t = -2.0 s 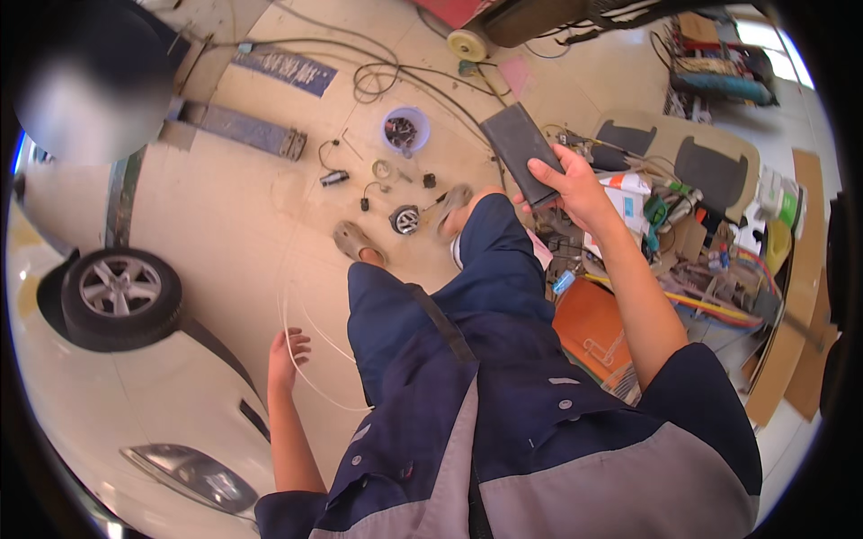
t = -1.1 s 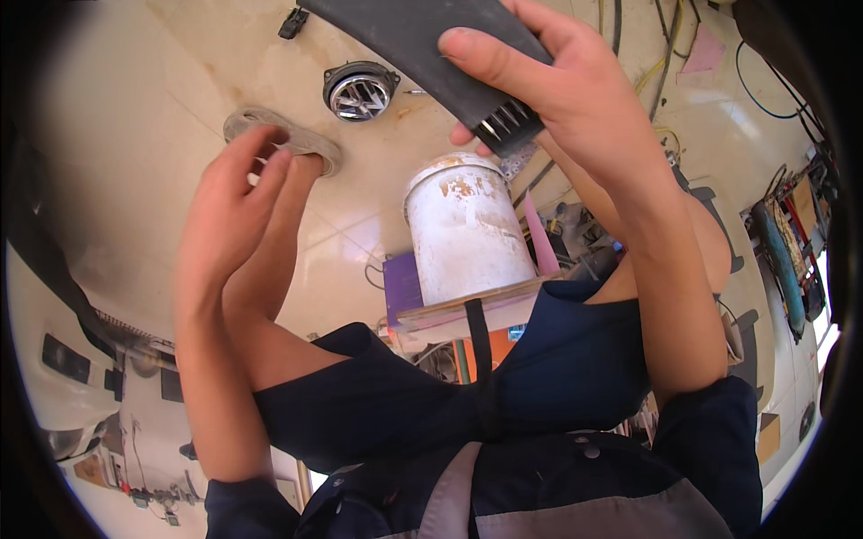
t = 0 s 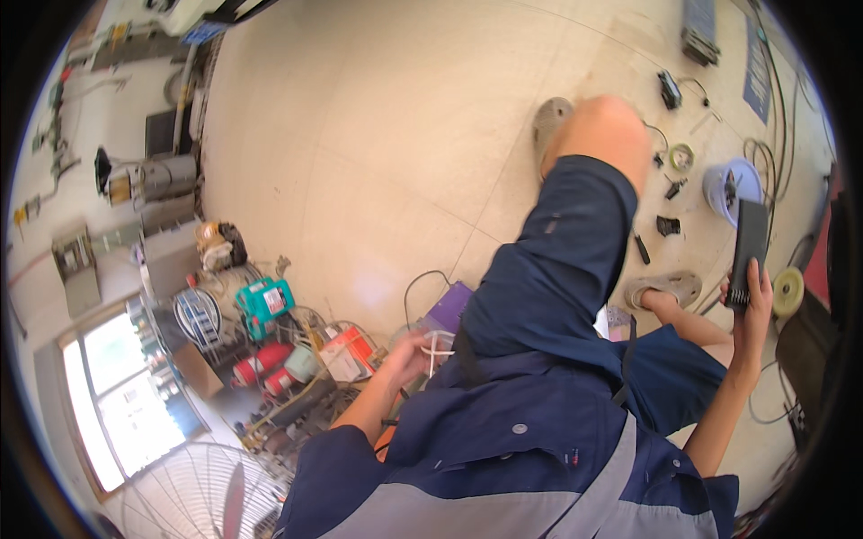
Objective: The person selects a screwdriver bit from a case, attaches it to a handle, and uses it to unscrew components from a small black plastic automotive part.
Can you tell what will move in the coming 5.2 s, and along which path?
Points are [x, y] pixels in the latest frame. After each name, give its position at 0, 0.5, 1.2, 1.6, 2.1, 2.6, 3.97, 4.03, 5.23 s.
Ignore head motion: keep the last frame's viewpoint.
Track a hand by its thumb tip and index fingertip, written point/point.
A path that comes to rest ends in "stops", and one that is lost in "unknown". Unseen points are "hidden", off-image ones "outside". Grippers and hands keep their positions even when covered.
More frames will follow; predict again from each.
black screwdriver bit case tray: [738, 296] [742, 326] [726, 329] [764, 191] [765, 170] [761, 167] [749, 147] [750, 145] [779, 144]
black bit case cover: [748, 247] [755, 265] [747, 275] [767, 135] [764, 124] [756, 117] [749, 77] [751, 76] [785, 171]
white cable: [437, 352] [408, 272] [551, 252] stops
left hand: [429, 341]/[430, 327] [399, 281]/[399, 264] [525, 179]/[546, 165] [759, 118]/[743, 100] [766, 110]/[756, 99] [753, 77]/[743, 72] [737, 27]/[756, 56] [738, 28]/[758, 60] [770, 147]/[763, 136]
right hand: [755, 262]/[745, 263] [764, 282]/[753, 280] [752, 297]/[742, 283] [779, 170]/[765, 160] [784, 138]/[754, 122] [779, 132]/[742, 120] [758, 141]/[734, 134] [760, 140]/[735, 132] [801, 155]/[791, 142]

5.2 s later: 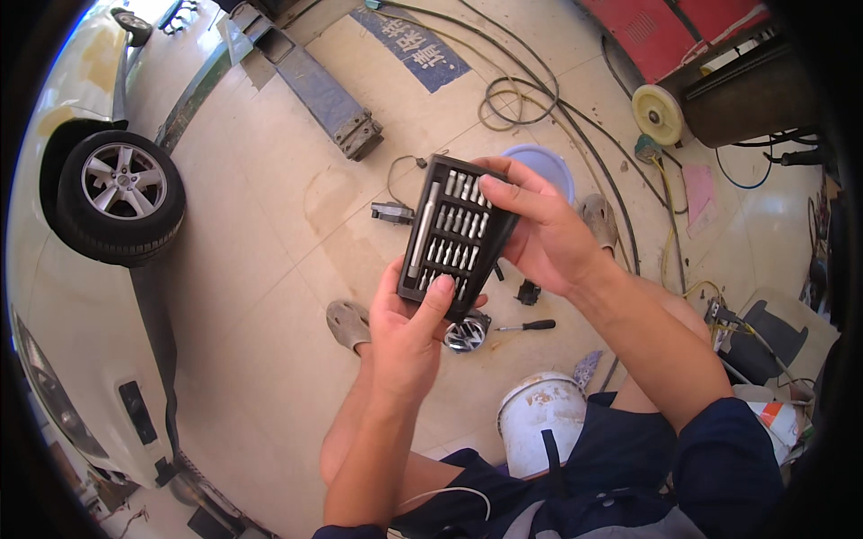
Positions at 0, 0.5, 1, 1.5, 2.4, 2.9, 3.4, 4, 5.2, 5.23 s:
black screwdriver bit case tray: [453, 234] [463, 251] [465, 269] [463, 280] [466, 273] [463, 276] [466, 279] [482, 245] stops
black bit case cover: [499, 243] [499, 215] hidden hidden hidden hidden hidden hidden hidden hidden
silver screwdriver handle: [423, 230] [423, 230] [449, 295] [453, 306] [457, 299] [460, 310] [466, 323] [465, 268] stops
left hand: [450, 276]/[439, 248] [424, 267]/[403, 225] [439, 282]/[423, 254] [424, 277]/[422, 267] [429, 270]/[427, 261] [416, 279]/[422, 267] [417, 275]/[425, 265] [465, 301]/[428, 212] stops
right hand: [485, 183]/[463, 179] [462, 217]/[436, 233] [480, 200]/[430, 246] [476, 219]/[439, 260] [487, 213]/[442, 252] [480, 220]/[444, 261] [478, 225]/[443, 258] [503, 173]/[447, 221] [492, 180]/[446, 226] [490, 181]/[445, 228]

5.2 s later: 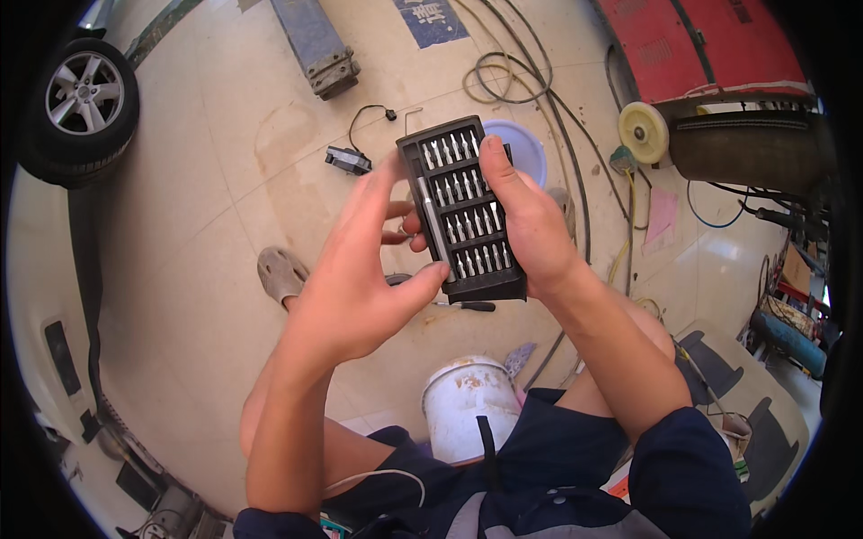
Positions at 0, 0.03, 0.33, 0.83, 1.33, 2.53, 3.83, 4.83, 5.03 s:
black screwdriver bit case tray: [461, 208] [460, 209] [455, 225] [453, 233] [452, 244] [464, 217] [434, 219] [445, 224] [450, 224]
silver screwdriver handle: [436, 229] [434, 230] [428, 248] [428, 257] [434, 270] hidden [377, 293] hidden hidden
left hand: [439, 270]/[405, 157] [438, 272]/[400, 152] [439, 290]/[401, 151] [440, 298]/[407, 158] [437, 292]/[411, 165] [408, 248]/[426, 209] [402, 236]/[415, 207] [442, 266]/[475, 221] [446, 266]/[476, 228]
right hand: [498, 133]/[425, 175] [496, 134]/[424, 177] [475, 145]/[412, 189] [454, 156]/[416, 211] [440, 177]/[417, 229] [482, 140]/[430, 191] [497, 135]/[400, 184] [506, 140]/[408, 194] [507, 139]/[411, 187]

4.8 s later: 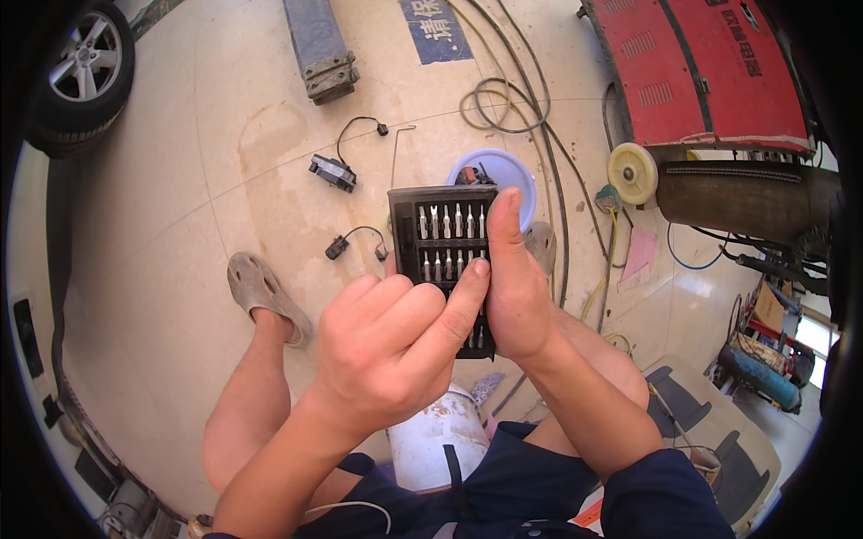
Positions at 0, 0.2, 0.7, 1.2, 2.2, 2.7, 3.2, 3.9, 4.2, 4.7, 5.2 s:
black screwdriver bit case tray: [444, 265] [450, 266] [466, 261] [463, 259] [458, 257] [456, 268] [450, 261] [429, 262] [426, 314] [414, 308] [418, 307]
silver screwdriver handle: hidden hidden hidden hidden hidden hidden hidden [339, 237] [205, 244] [230, 283] [370, 301]
small screwdriver bit: [427, 267] [427, 267] [427, 267] [445, 251] [443, 244] [440, 260] [433, 243] [374, 223] [270, 216] [290, 265] [387, 243]
left hand: [435, 308]/[480, 268] [439, 308]/[479, 275] [419, 274]/[435, 253] [414, 282]/[437, 258] [411, 272]/[433, 239] [419, 273]/[429, 252] [415, 256]/[426, 238] [355, 232]/[358, 220] [256, 228]/[255, 214] [296, 271]/[289, 255] [371, 262]/[361, 220]
right hand: [521, 183]/[405, 227] [522, 182]/[410, 221] [542, 176]/[428, 196] [539, 175]/[421, 208] [522, 167]/[434, 216] [501, 183]/[424, 232] [493, 166]/[420, 221] [441, 189]/[399, 236] [421, 288]/[418, 298] [416, 299]/[428, 290] [385, 341]/[376, 284]

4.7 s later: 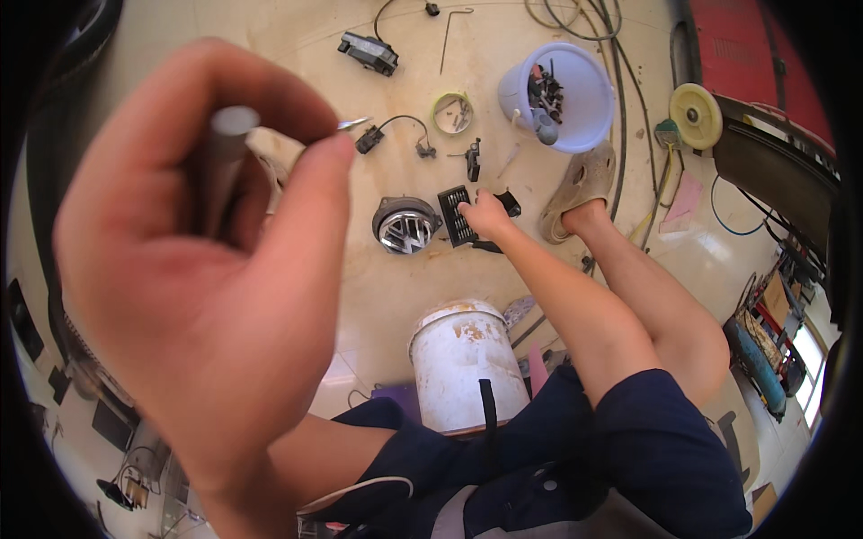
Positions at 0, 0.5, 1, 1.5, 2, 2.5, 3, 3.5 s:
silver screwdriver handle: [224, 162] [535, 199] [597, 140] [716, 125] [709, 121] [741, 122] [769, 139] [751, 127]
small screwdriver bit: [352, 124] [614, 97] outside [617, 51] [620, 70] [729, 103] [764, 128] [747, 116]
left hand: [367, 134]/[357, 101] [603, 116]/[552, 38] outside [567, 25]/[582, 23] [606, 78]/[591, 71] [427, 167]/[398, 141] [407, 186]/[397, 196] [367, 157]/[347, 140]
right hand: [462, 205]/[475, 197] [546, 276]/[504, 172] [600, 206]/[548, 191] [700, 115]/[663, 68] [693, 107]/[653, 93] [752, 114]/[758, 137] [772, 149]/[771, 156] [762, 128]/[760, 129]

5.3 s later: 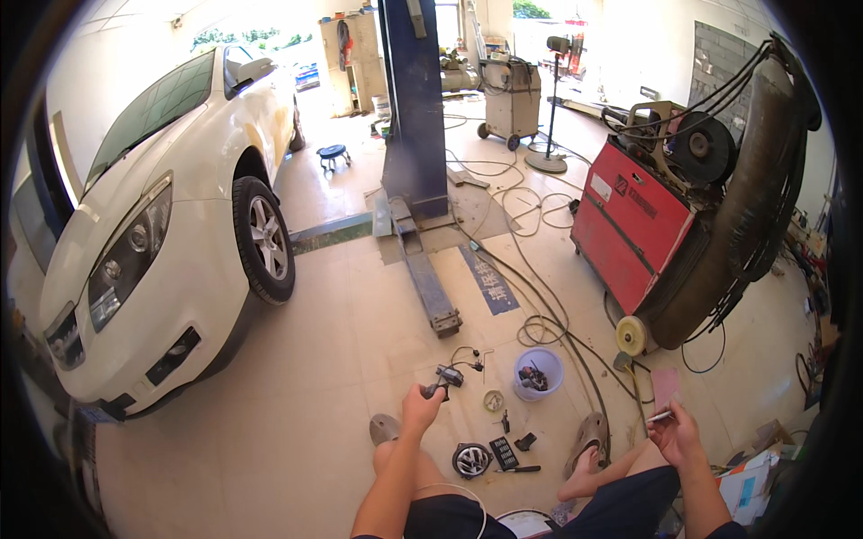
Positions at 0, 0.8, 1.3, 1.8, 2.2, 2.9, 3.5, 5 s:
small black plastic part with wire: [436, 392] [414, 353] [411, 338] [416, 368] [425, 391] [446, 422] [457, 433] [459, 451]
left hand: [442, 390]/[430, 395] [439, 395]/[423, 397] [439, 391]/[419, 386] [435, 405]/[421, 403] [438, 411]/[425, 405] [441, 421]/[430, 410] [438, 426]/[430, 413] [445, 420]/[435, 414]

